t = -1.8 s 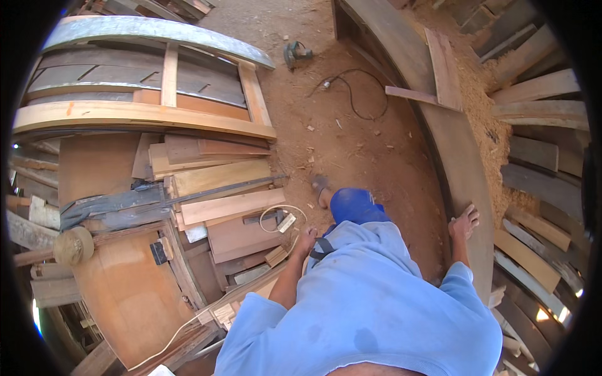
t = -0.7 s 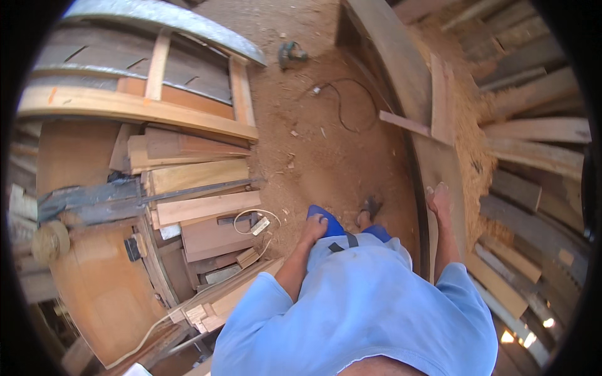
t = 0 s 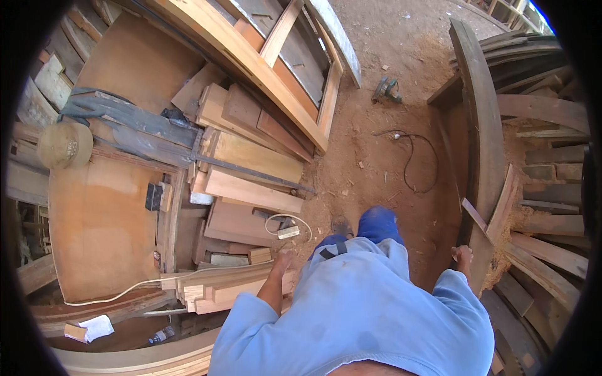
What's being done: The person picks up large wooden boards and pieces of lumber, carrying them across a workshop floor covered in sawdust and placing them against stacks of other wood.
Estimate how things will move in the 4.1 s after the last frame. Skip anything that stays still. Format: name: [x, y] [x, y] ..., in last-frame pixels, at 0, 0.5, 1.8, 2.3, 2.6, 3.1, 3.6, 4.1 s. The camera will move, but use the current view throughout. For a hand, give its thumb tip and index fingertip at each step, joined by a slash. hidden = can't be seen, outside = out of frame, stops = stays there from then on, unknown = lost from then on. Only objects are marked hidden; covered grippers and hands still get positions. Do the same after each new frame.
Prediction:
wide grey paint-stained board: [334, 33] [334, 33] [334, 33] outside outside outside outside outside
left hand: [290, 251]/[291, 254] [315, 218]/[313, 218] outside outside outside outside outside outside
right hand: [455, 250]/[460, 250] [456, 255]/[459, 257] [427, 75]/[425, 76] outside/[368, 0] outside outside outside outside

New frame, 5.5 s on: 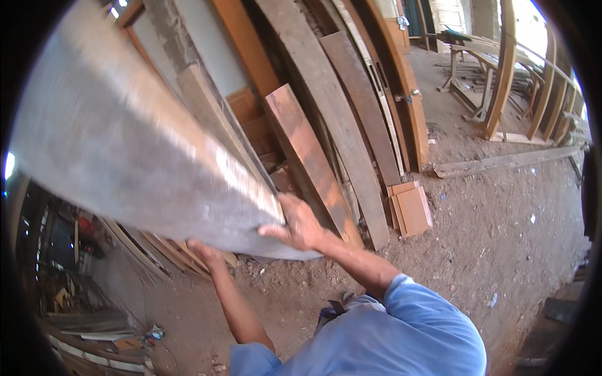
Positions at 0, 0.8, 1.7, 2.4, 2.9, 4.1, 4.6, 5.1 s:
wide grey paint-stained board: [155, 169] [233, 117] [295, 204] stops
left hand: [188, 240]/[188, 223] [200, 119]/[202, 122] [252, 137]/[235, 130] [421, 217]/[417, 211] [416, 222]/[412, 224] [538, 227]/[534, 227] [550, 254]/[546, 254] unknown
right hand: [261, 234]/[275, 204] [318, 159]/[327, 149] [405, 276]/[399, 282] [435, 313]/[427, 321] [522, 175]/[519, 171] [527, 303]/[523, 305] [532, 328]/[527, 329] [512, 341]/[509, 338]

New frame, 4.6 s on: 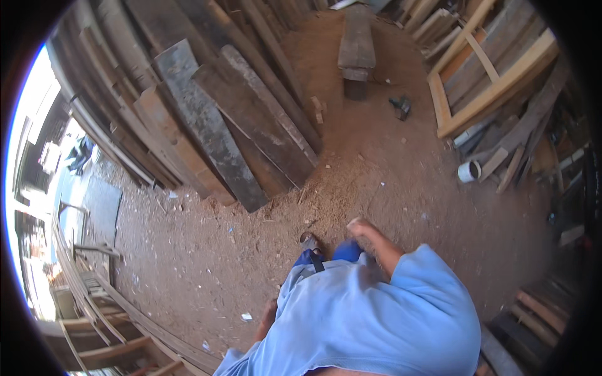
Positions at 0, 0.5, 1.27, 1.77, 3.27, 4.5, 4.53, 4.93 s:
left hand: [278, 301]/[279, 301] [246, 208]/[247, 208] [344, 150]/[341, 153] [314, 180]/[311, 181] [301, 160]/[303, 165] [310, 127]/[309, 132] [309, 129]/[309, 134] [298, 135]/[296, 140]
right hand: [343, 227]/[347, 228] [370, 225]/[369, 230] [436, 219]/[435, 224] [417, 172]/[415, 177] [352, 62]/[361, 58] [358, 60]/[362, 59] stops

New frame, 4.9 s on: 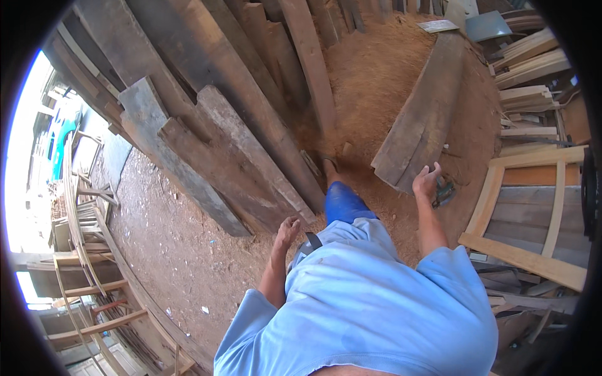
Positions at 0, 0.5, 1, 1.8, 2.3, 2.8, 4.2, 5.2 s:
teal corded circular saw: [442, 191] [442, 191] [442, 191] [442, 191] [442, 191] [442, 191] [490, 170] [519, 168]
left hand: [299, 221]/[297, 219] [295, 270]/[297, 271] [290, 239]/[290, 239] [333, 186]/[325, 180] [408, 157]/[394, 142] [443, 107]/[432, 93] [442, 116]/[441, 92] [441, 117]/[436, 93]
right hand: [428, 167]/[437, 164] [433, 171]/[442, 168] [429, 171]/[438, 166] [425, 206]/[430, 198] [452, 287]/[450, 289] [475, 215]/[471, 219] [490, 172]/[489, 175] [520, 170]/[519, 173]

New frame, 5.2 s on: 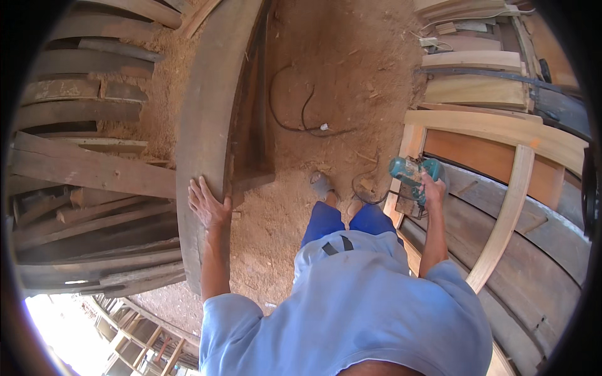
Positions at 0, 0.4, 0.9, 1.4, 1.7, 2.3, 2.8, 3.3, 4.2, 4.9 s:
teal corded circular saw: [417, 179] [426, 172] [410, 172] [418, 172] [416, 169] [418, 129] [428, 128] [408, 112] [409, 105] [411, 61]
left hand: [225, 197]/[199, 178] [228, 195]/[201, 177] [228, 190]/[201, 177] [227, 197]/[201, 178] [229, 156]/[200, 141] [237, 108]/[207, 92] [244, 65]/[217, 47] [242, 65]/[216, 44] [242, 68]/[219, 44] [248, 66]/[225, 43]
right hand: [424, 172]/[424, 177] [435, 166]/[434, 170] [419, 164]/[419, 170] [426, 167]/[426, 172] [418, 164]/[418, 171] [414, 129]/[416, 136] [430, 128]/[430, 130] [411, 117]/[407, 120] [397, 100]/[397, 104] [399, 60]/[403, 68]

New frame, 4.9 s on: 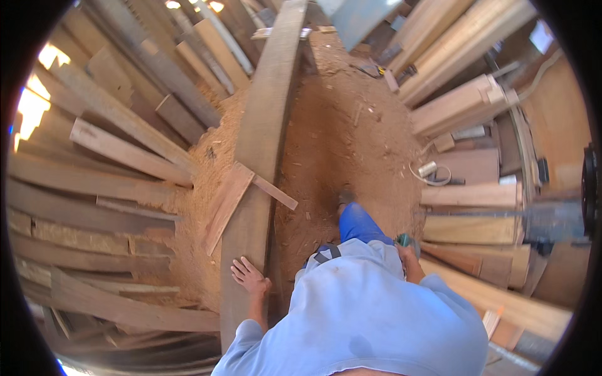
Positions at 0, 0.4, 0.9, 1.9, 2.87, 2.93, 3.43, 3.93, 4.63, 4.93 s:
teal corded circular saw: [405, 244] [423, 211] [394, 136] hidden [315, 81] [316, 79] [319, 80] [323, 82] [355, 89] [360, 91]
left hand: [264, 278]/[241, 258] [269, 281]/[242, 261] [272, 269]/[239, 264] [259, 147]/[244, 152] [279, 140]/[259, 146] [276, 139]/[254, 144] [250, 135]/[248, 147] [243, 141]/[248, 152] [253, 133]/[234, 139] [290, 86]/[270, 83]
right hand: [395, 245]/[399, 247] [414, 217]/[419, 212] [392, 144]/[392, 135] [308, 110]/[310, 108] [288, 95]/[290, 95] [290, 94]/[292, 93] [313, 85]/[315, 84] [323, 82]/[328, 85] [352, 89]/[355, 92] [357, 90]/[361, 92]

